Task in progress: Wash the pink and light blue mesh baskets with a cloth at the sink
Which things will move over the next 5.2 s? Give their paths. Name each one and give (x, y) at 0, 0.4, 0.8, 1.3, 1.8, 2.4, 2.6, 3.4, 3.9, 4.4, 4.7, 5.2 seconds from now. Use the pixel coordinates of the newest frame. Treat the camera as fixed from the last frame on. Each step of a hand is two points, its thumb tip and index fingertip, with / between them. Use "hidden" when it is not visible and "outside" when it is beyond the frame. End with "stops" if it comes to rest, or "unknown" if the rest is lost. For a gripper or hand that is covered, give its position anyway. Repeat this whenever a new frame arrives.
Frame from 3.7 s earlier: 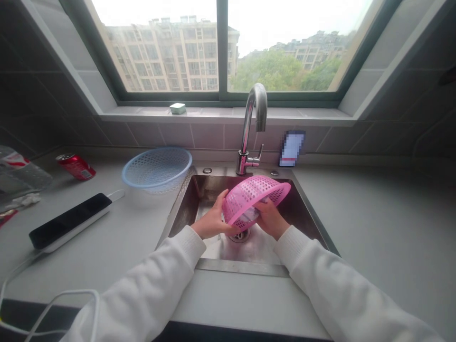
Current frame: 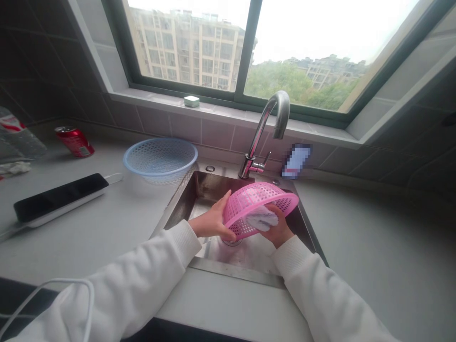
pink mesh basket: (258, 206) (261, 215) (260, 208) (258, 212) (255, 210) (255, 213) (253, 202) (258, 218) (259, 219) (256, 219) (253, 222) (252, 222)
white striped cloth: (261, 219) (236, 235) (238, 225) (249, 213) (232, 229) (236, 225) (261, 207) (235, 222) (234, 223) (232, 228) (237, 219) (230, 235)
left hand: (238, 242)/(230, 190) (241, 228)/(239, 192) (237, 221)/(235, 188) (238, 220)/(235, 188) (237, 218)/(236, 189) (235, 218)/(235, 187) (238, 229)/(231, 185) (235, 217)/(237, 189) (234, 215)/(236, 188) (235, 212)/(237, 188) (231, 211)/(231, 185) (237, 218)/(239, 191)
right hand: (262, 204)/(254, 206) (235, 231)/(228, 216) (235, 216)/(232, 204) (248, 205)/(244, 199) (231, 221)/(229, 207) (235, 217)/(234, 206) (261, 198)/(259, 194) (232, 220)/(230, 207) (233, 220)/(229, 208) (235, 226)/(227, 218) (237, 218)/(237, 206) (231, 233)/(226, 221)

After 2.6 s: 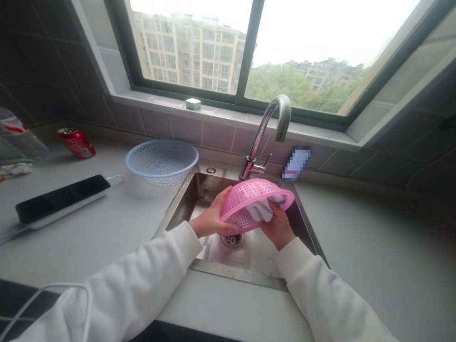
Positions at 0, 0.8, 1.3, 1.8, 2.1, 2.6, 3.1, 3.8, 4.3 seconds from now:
pink mesh basket: (254, 203) (258, 219) (260, 220) (257, 221) (254, 223) (253, 223) (255, 222) (249, 205) (258, 216)
white striped cloth: (262, 209) (236, 224) (235, 225) (233, 230) (238, 220) (231, 237) (233, 235) (253, 214) (235, 231)
left hand: (239, 231)/(232, 187) (236, 219)/(238, 191) (235, 217)/(237, 190) (236, 214)/(238, 190) (232, 213)/(232, 187) (238, 220)/(240, 193) (238, 223)/(241, 196) (236, 232)/(230, 184) (239, 220)/(238, 195)
right hand: (262, 200)/(260, 196) (233, 222)/(231, 208) (234, 222)/(230, 210) (235, 228)/(228, 220) (238, 220)/(238, 208) (232, 235)/(227, 222) (232, 232)/(228, 221) (254, 205)/(251, 198) (235, 227)/(230, 216)

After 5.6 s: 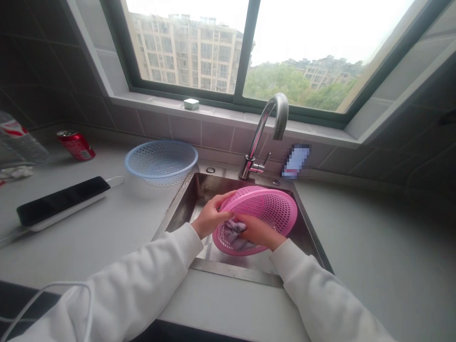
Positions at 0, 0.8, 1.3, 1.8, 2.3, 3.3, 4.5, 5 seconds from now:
pink mesh basket: (255, 219) (249, 206) (257, 220) (257, 223) (256, 218) stops
white striped cloth: (236, 234) (251, 216) (236, 227) (235, 230) (237, 222) (235, 231) (233, 232) (231, 235)
left hand: (237, 213)/(236, 192) (239, 228)/(232, 187) (239, 219)/(239, 192) (239, 220)/(240, 193) (238, 217)/(238, 191) (236, 214)/(237, 189) (236, 212)/(234, 188) (238, 215)/(237, 190)
right hand: (238, 232)/(228, 222) (251, 205)/(250, 198) (236, 226)/(232, 214) (234, 229)/(229, 216) (233, 223)/(231, 210) (236, 230)/(229, 221) (240, 231)/(232, 222) (235, 233)/(228, 222)

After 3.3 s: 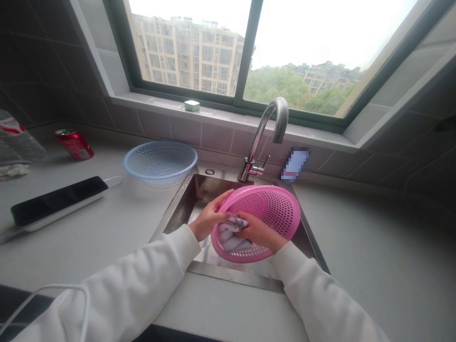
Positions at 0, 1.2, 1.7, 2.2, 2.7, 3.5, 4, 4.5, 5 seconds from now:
pink mesh basket: (256, 221) (252, 219) (253, 222) (255, 220) (253, 220) (257, 222) (246, 223) (251, 216) (253, 221)
white striped cloth: (233, 234) (231, 234) (229, 237) (233, 234) (237, 237) (233, 224) (254, 202) (239, 223) (230, 230)
right hand: (234, 233)/(228, 224) (238, 233)/(230, 225) (233, 236)/(226, 225) (235, 233)/(229, 224) (241, 233)/(235, 228) (235, 227)/(227, 219) (257, 212)/(254, 205) (249, 226)/(240, 219) (237, 233)/(227, 224)

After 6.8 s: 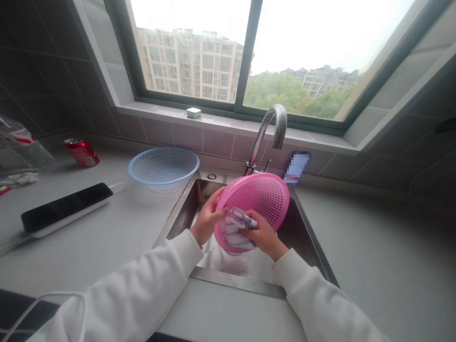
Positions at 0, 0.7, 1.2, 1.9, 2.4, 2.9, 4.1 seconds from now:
pink mesh basket: (252, 209) (237, 190) (237, 212) (197, 182) (173, 169) stops
light blue mesh basket: (164, 169) (164, 169) (164, 169) (104, 125) (164, 137) (239, 212) (263, 225)
white striped cloth: (239, 228) (276, 208) (280, 213) (234, 184) (223, 190) (272, 211) (253, 209)
left hand: (229, 208)/(226, 187) (209, 196)/(211, 181) (175, 177)/(187, 184) (127, 165)/(125, 166) (144, 169)/(142, 168) (221, 203)/(211, 206) (239, 233)/(241, 230)
right hand: (239, 228)/(242, 219) (279, 207)/(282, 194) (281, 208)/(284, 197) (236, 181)/(241, 177) (226, 188)/(229, 182) (272, 205)/(270, 201) (254, 205)/(254, 202)

